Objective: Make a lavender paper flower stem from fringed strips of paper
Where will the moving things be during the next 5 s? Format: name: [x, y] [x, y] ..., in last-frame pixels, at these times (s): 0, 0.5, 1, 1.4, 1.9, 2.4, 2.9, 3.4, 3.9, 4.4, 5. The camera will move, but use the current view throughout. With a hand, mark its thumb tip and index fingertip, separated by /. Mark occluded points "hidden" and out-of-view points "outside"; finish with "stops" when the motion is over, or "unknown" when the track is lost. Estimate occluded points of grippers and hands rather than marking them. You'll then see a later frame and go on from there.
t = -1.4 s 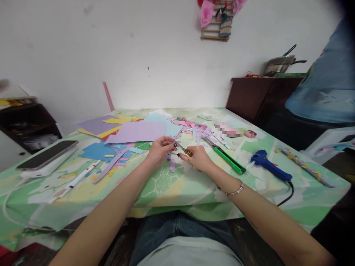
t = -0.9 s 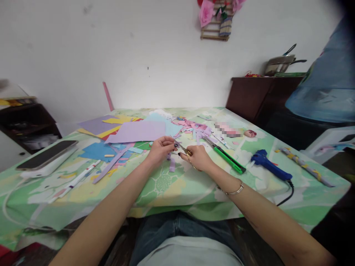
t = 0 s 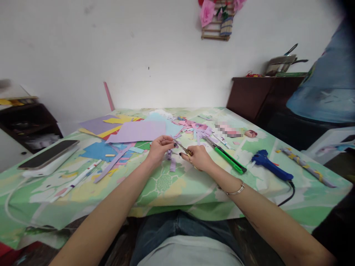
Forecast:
gold-handled scissors: [186, 151] [186, 151] [186, 151] [186, 151] [186, 151] [186, 151] [186, 151] [186, 151] [194, 147] [205, 149] [205, 149]
left hand: [176, 145]/[172, 140] [176, 144]/[172, 139] [175, 144]/[171, 139] [175, 144]/[171, 139] [174, 143]/[170, 138] [174, 144]/[170, 138] [173, 144]/[169, 137] [172, 144]/[168, 137] [175, 145]/[171, 139] [180, 149]/[176, 144] [181, 150]/[178, 146]
right hand: [182, 154]/[190, 159] [182, 154]/[190, 159] [182, 155]/[190, 159] [182, 155]/[190, 159] [183, 155]/[190, 159] [183, 155]/[190, 159] [183, 155]/[190, 159] [183, 155]/[190, 159] [196, 151]/[197, 148] [184, 151]/[182, 151] [183, 152]/[182, 152]

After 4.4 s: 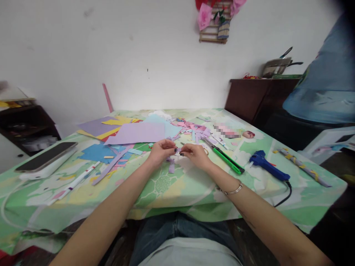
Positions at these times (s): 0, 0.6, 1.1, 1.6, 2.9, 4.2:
lavender paper flower stem: [175, 150] [177, 151] [178, 152] [180, 151] [168, 149] [173, 140]
left hand: [179, 150]/[175, 146] [180, 152]/[176, 148] [180, 152]/[177, 148] [181, 153]/[181, 148] [161, 141]/[159, 141] [163, 138]/[158, 137]
right hand: [182, 153]/[180, 153] [181, 153]/[180, 154] [181, 152]/[181, 154] [183, 152]/[182, 153] [173, 141]/[174, 145] [174, 141]/[175, 141]

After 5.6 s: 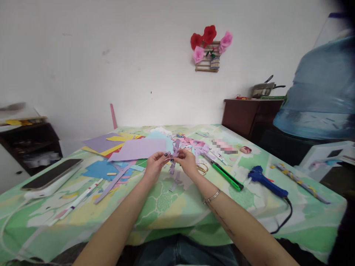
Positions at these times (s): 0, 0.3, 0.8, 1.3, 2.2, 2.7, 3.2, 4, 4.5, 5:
lavender paper flower stem: [175, 156] [173, 157] [172, 157] [172, 158] [175, 155] [181, 152] [181, 156] [176, 148] [174, 151] [170, 154]
right hand: [172, 157]/[176, 153] [172, 159]/[176, 154] [169, 162]/[171, 158] [169, 163]/[172, 159] [174, 158]/[173, 155] [185, 153]/[181, 151] [184, 152]/[179, 153] [176, 155]/[180, 154] [177, 157]/[180, 155] [175, 160]/[176, 157]

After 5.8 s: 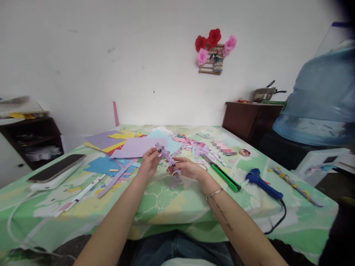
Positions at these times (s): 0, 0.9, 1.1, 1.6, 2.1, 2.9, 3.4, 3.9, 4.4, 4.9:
lavender paper flower stem: [168, 159] [174, 154] [172, 156] [173, 166] [183, 150] [185, 150] [185, 149] [185, 149] [181, 150] [181, 150]
left hand: [161, 151]/[157, 150] [160, 158]/[159, 157] [154, 155]/[152, 152] [162, 161]/[161, 159] [161, 158]/[158, 156] [166, 162]/[164, 161] stops
right hand: [174, 167]/[168, 162] [181, 164]/[178, 158] [180, 167]/[176, 164] [179, 179]/[173, 177] [180, 161]/[180, 157] [181, 159]/[182, 156] [181, 160]/[180, 157] [182, 160]/[180, 158] [180, 162]/[178, 159] [181, 164]/[177, 161]

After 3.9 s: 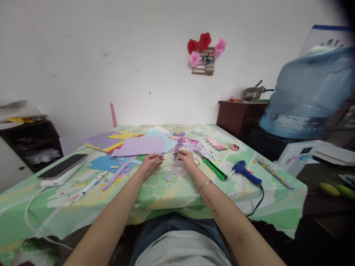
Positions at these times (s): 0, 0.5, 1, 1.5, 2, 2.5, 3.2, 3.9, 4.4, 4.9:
left hand: [161, 157]/[160, 156] [162, 158]/[162, 157] [163, 159]/[161, 158] [164, 162]/[162, 159] [170, 165]/[170, 161] [171, 164]/[170, 161] [171, 166]/[170, 163] [168, 161]/[168, 161] [148, 157]/[148, 154] [159, 158]/[159, 152]

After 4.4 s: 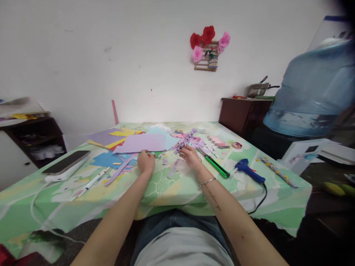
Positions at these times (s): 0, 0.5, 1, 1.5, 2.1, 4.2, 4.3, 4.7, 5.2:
lavender paper flower stem: [185, 141] [185, 142] [181, 144] [178, 141] [171, 135] [185, 123] stops
large lavender paper sheet: [141, 143] [141, 143] [141, 143] [141, 143] [141, 143] [141, 143] [141, 143] [144, 146] [149, 147]
left hand: [150, 154]/[150, 151] [161, 155]/[161, 150] [171, 158]/[174, 160] [166, 154]/[168, 159] [161, 151]/[164, 155] [165, 147]/[169, 145] [165, 147]/[169, 145] [141, 139]/[131, 134] [139, 138]/[136, 132]
right hand: [181, 150]/[181, 148] [181, 150]/[182, 150] [178, 152]/[178, 151] [176, 154]/[177, 151] [185, 145]/[183, 140] [189, 126]/[190, 127] [190, 125]/[190, 126] [189, 134]/[188, 135] [182, 143]/[178, 142]

